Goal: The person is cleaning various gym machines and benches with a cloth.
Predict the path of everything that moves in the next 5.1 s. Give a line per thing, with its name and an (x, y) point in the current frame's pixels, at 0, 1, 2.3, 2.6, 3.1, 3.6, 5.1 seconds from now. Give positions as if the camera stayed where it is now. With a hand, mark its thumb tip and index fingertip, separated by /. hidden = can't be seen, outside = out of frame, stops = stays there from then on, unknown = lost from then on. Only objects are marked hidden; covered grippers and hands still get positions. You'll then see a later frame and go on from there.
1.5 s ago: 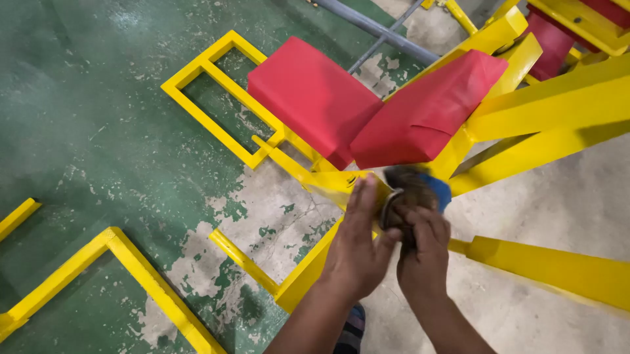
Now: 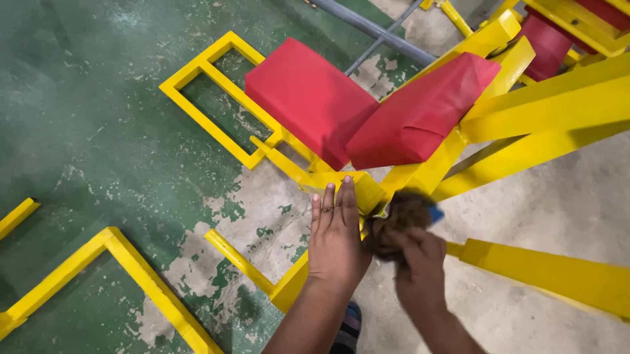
dark, beige and blue cleaning cloth: (402, 222) (403, 209) outside (544, 128) (442, 171) (404, 219) outside
left hand: (380, 230)/(347, 180) (369, 225)/(346, 183) (376, 225)/(344, 178) (379, 224)/(347, 175) (375, 231)/(345, 176) (377, 235)/(353, 183) outside
right hand: (399, 253)/(388, 232) (399, 247)/(393, 219) (610, 148)/outside (511, 145)/(534, 105) (435, 185)/(435, 159) (401, 244)/(390, 214) outside

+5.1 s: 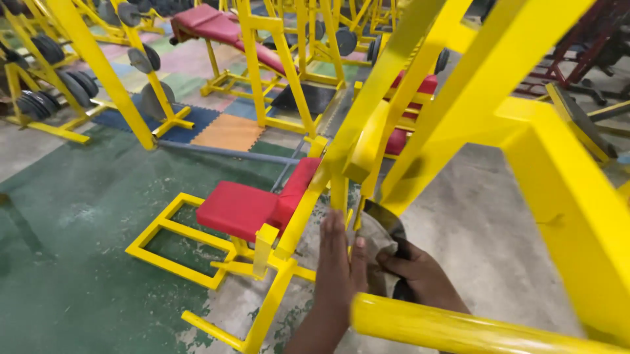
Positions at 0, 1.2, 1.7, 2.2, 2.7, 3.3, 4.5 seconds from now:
dark, beige and blue cleaning cloth: (382, 251) hidden (529, 179) (543, 131) (521, 81) outside (453, 18)
left hand: (361, 244)/(342, 215) (451, 190)/(436, 186) (475, 168)/(458, 174) (509, 110)/(480, 112) (470, 56)/(439, 54) (468, 26)/(439, 26) (474, 18)/(455, 0)
right hand: (386, 260)/(378, 251) (489, 218)/(473, 206) (539, 178)/(523, 170) (551, 127)/(533, 122) (525, 82)/(511, 79) outside (460, 27)/(452, 17)

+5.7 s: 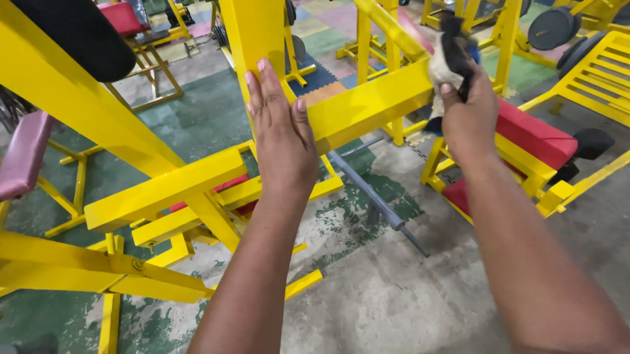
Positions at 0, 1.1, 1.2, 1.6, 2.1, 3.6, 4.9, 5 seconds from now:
dark, beige and blue cleaning cloth: (451, 69) (425, 95) (437, 85) (366, 85) (399, 79) (398, 101) (370, 59) (369, 59)
left hand: (302, 99)/(266, 66) (310, 118)/(295, 82) (307, 122)/(292, 86) (295, 120)/(283, 84) (312, 116)/(299, 74) (408, 47)/(352, 25) (388, 50)/(348, 24) (383, 53)/(346, 25)
right hand: (448, 91)/(458, 63) (399, 110)/(432, 102) (426, 96)/(460, 85) (358, 111)/(361, 89) (402, 107)/(394, 82) (421, 118)/(397, 107) (392, 80)/(380, 67) (389, 76)/(377, 63)

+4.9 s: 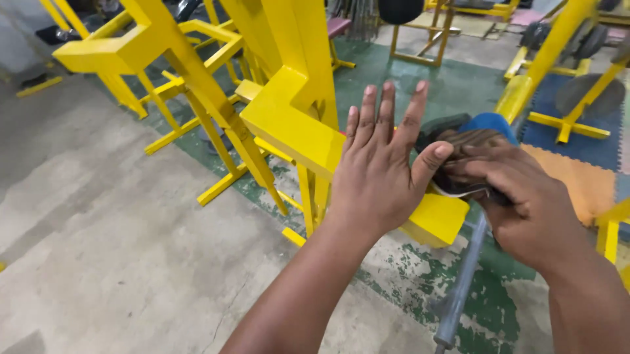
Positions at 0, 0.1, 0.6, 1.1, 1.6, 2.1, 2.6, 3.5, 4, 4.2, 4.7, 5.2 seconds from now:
dark, beige and blue cleaning cloth: (468, 152) (466, 152) (481, 117) (525, 83) (520, 109) (541, 103) (491, 122) (517, 120) (529, 174) (541, 166) (538, 148) (506, 174)
left hand: (447, 152)/(417, 87) (448, 153)/(419, 87) (455, 143)/(423, 83) (467, 113)/(446, 67) (528, 112)/(475, 70) (550, 116)/(485, 74) (540, 115)/(483, 67) (568, 110)/(493, 68) (544, 112)/(487, 79) (565, 148)/(529, 86) (603, 161)/(570, 123) (497, 179)/(463, 175)
right hand: (485, 203)/(464, 170) (486, 195)/(467, 164) (500, 153)/(489, 123) (526, 114)/(531, 86) (508, 155)/(522, 116) (539, 103)/(545, 86) (501, 126)/(488, 122) (518, 121)/(501, 117) (551, 165)/(538, 159) (562, 157)/(547, 150) (546, 145)/(530, 146) (514, 169)/(499, 170)

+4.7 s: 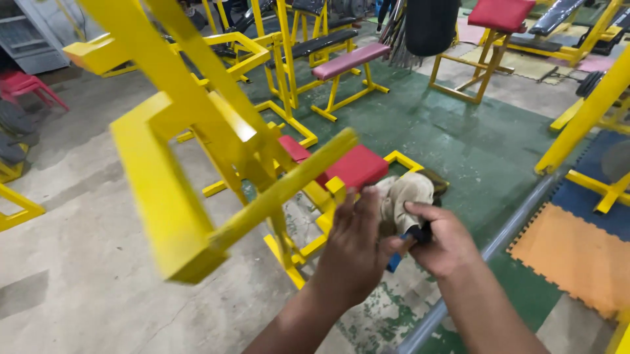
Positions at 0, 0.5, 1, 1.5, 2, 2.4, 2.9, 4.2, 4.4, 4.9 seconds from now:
dark, beige and blue cleaning cloth: (406, 208) (403, 227) (401, 247) (413, 267) (398, 250) (394, 245) (392, 230) (343, 195) (342, 198) (347, 211)
left hand: (398, 240)/(373, 195) (381, 231)/(362, 219) (354, 242)/(342, 235) (351, 256)/(343, 250) (360, 249)/(344, 247) (358, 238)/(346, 236) (338, 218)/(323, 218) (325, 183)/(316, 175) stops
right hand: (411, 207)/(401, 205) (411, 223)/(399, 220) (410, 240)/(404, 239) (415, 261)/(414, 259) (398, 248)/(394, 240) (395, 242)/(389, 238) (393, 230)/(386, 226) (349, 210)/(345, 192) (341, 209)/(342, 197) (348, 216)/(346, 209)

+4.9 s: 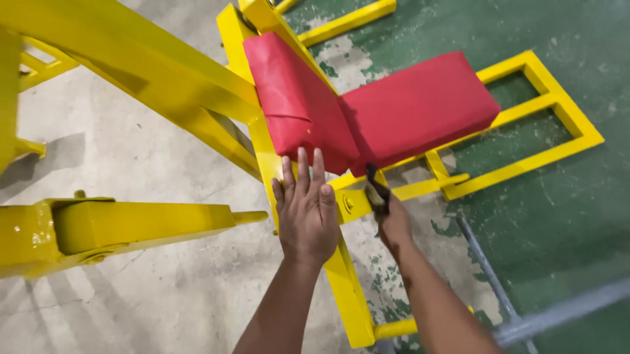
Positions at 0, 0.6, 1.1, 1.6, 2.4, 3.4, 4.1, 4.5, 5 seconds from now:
dark, beige and blue cleaning cloth: (377, 194) (358, 199) (357, 193) (359, 189) (349, 310) (350, 281) (350, 315) (360, 321) (328, 234)
left hand: (325, 184)/(319, 151) (321, 185)/(316, 149) (319, 184)/(313, 150) (326, 185)/(305, 152) (321, 188)/(313, 155) (322, 191)/(313, 160) (287, 243)/(266, 211) (309, 276)/(328, 262) (300, 289)/(316, 276)
right hand: (375, 205)/(378, 190) (363, 209)/(360, 188) (365, 223)/(356, 185) (365, 218)/(360, 190) (343, 339)/(331, 318) (343, 302)/(320, 285) (347, 338)/(329, 315) (358, 345)/(340, 321) (319, 239)/(315, 235)

